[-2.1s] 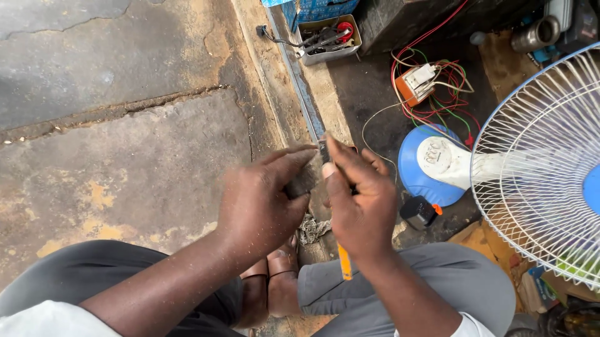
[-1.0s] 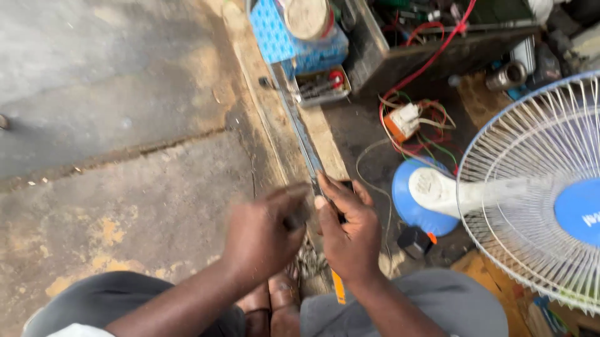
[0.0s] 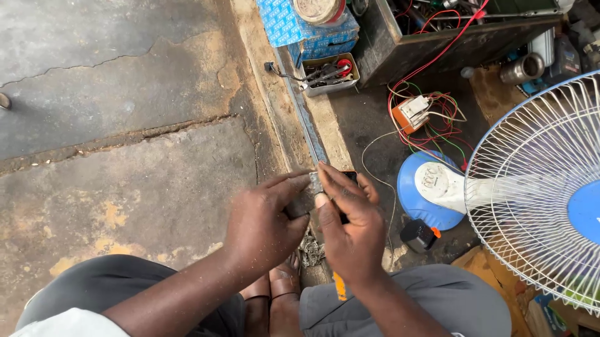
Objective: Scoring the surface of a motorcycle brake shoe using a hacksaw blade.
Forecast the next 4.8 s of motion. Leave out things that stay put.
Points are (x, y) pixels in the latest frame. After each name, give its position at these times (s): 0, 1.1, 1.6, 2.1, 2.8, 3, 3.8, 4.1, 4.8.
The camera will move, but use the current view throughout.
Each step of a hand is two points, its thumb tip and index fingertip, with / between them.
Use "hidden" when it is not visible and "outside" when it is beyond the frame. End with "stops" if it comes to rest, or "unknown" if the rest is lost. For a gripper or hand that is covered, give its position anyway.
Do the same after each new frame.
orange hacksaw blade: (337, 277) (342, 265) (341, 267) (341, 276) (346, 279) stops
dark gray motorcycle brake shoe: (301, 199) (303, 198) (296, 188) stops
left hand: (297, 211)/(308, 178) (299, 211)/(315, 171) (291, 200)/(307, 158) (291, 192)/(304, 153) (286, 194)/(302, 155) (293, 198)/(309, 161) (291, 197)/(304, 158) (291, 196)/(308, 158) (293, 199)/(309, 155)

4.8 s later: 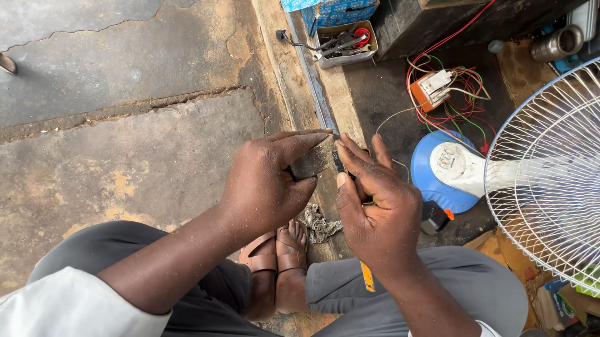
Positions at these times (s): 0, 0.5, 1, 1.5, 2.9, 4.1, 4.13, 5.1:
orange hacksaw blade: (364, 266) (366, 267) (369, 265) (373, 272) (377, 265) (377, 267) (376, 266) (369, 256)

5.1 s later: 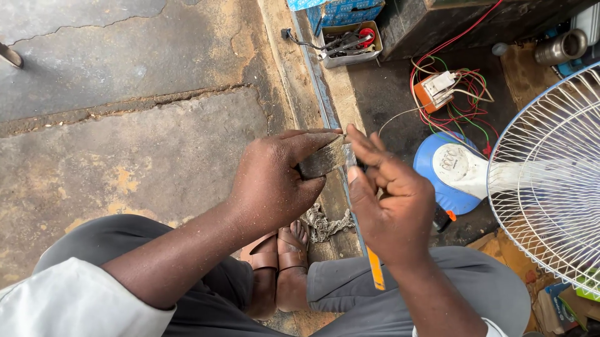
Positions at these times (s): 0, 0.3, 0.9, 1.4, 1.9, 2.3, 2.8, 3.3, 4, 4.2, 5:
orange hacksaw blade: (372, 254) (377, 251) (379, 242) (372, 242) (369, 250) (368, 246) (368, 236) (351, 246) (356, 243) stops
dark gray motorcycle brake shoe: (319, 161) (319, 161) (319, 150) (326, 168) (324, 166) (320, 161) (329, 172) (317, 163) (326, 170) (323, 169) (320, 166)
left hand: (314, 175)/(339, 132) (318, 176)/(336, 132) (320, 171)/(325, 152) (326, 184)/(336, 147) (321, 184)/(336, 148) (320, 181)/(329, 139) (326, 188)/(342, 146) (315, 171)/(331, 135) (320, 181)/(340, 140) (320, 181)/(338, 137) (320, 181)/(334, 135)
right hand: (355, 173)/(351, 144) (354, 173)/(353, 144) (358, 164)/(360, 137) (354, 166)/(354, 139) (349, 170)/(348, 139) (347, 169)/(346, 138) (352, 162)/(349, 133) (341, 165)/(344, 135) (348, 163)/(350, 136) stops

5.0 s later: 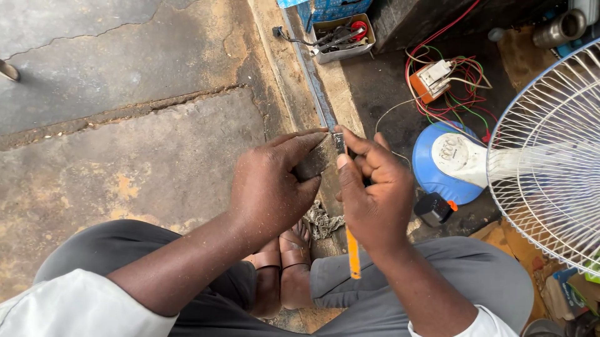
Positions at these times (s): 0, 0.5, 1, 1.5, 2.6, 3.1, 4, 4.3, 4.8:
orange hacksaw blade: (350, 234) (349, 234) (352, 243) (350, 245) (356, 243) (357, 246) (353, 209) (364, 225) (368, 232)

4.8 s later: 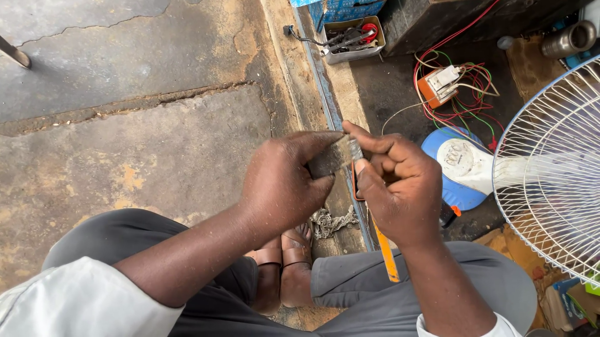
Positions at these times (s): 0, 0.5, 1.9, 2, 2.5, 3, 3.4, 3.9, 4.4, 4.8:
orange hacksaw blade: (381, 234) (382, 235) (388, 222) (384, 224) (384, 216) (387, 218) (391, 221) (391, 225) (389, 221) (388, 220)
right hand: (361, 163)/(355, 140) (361, 167)/(357, 147) (360, 164)/(360, 154) (362, 162)/(362, 153) (363, 162)/(361, 153) (365, 160)/(363, 153) (368, 159)/(367, 151) (366, 162)/(365, 157) (365, 159)/(366, 154) (367, 161)/(364, 150)

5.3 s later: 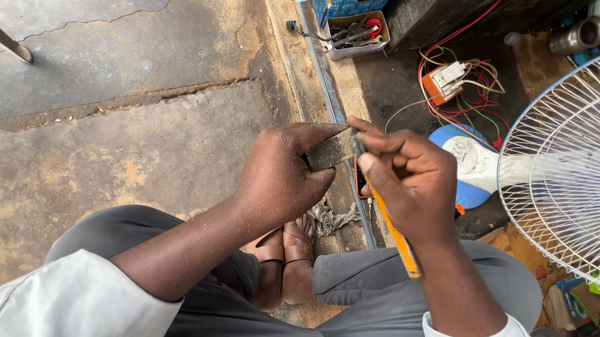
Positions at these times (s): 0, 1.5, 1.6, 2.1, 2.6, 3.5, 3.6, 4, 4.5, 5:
orange hacksaw blade: (388, 219) (377, 220) (374, 215) stops
dark gray motorcycle brake shoe: (327, 153) (329, 159) stops
left hand: (326, 173)/(342, 129) (332, 176)/(342, 133) (332, 180)/(343, 134) (333, 177)/(344, 135) stops

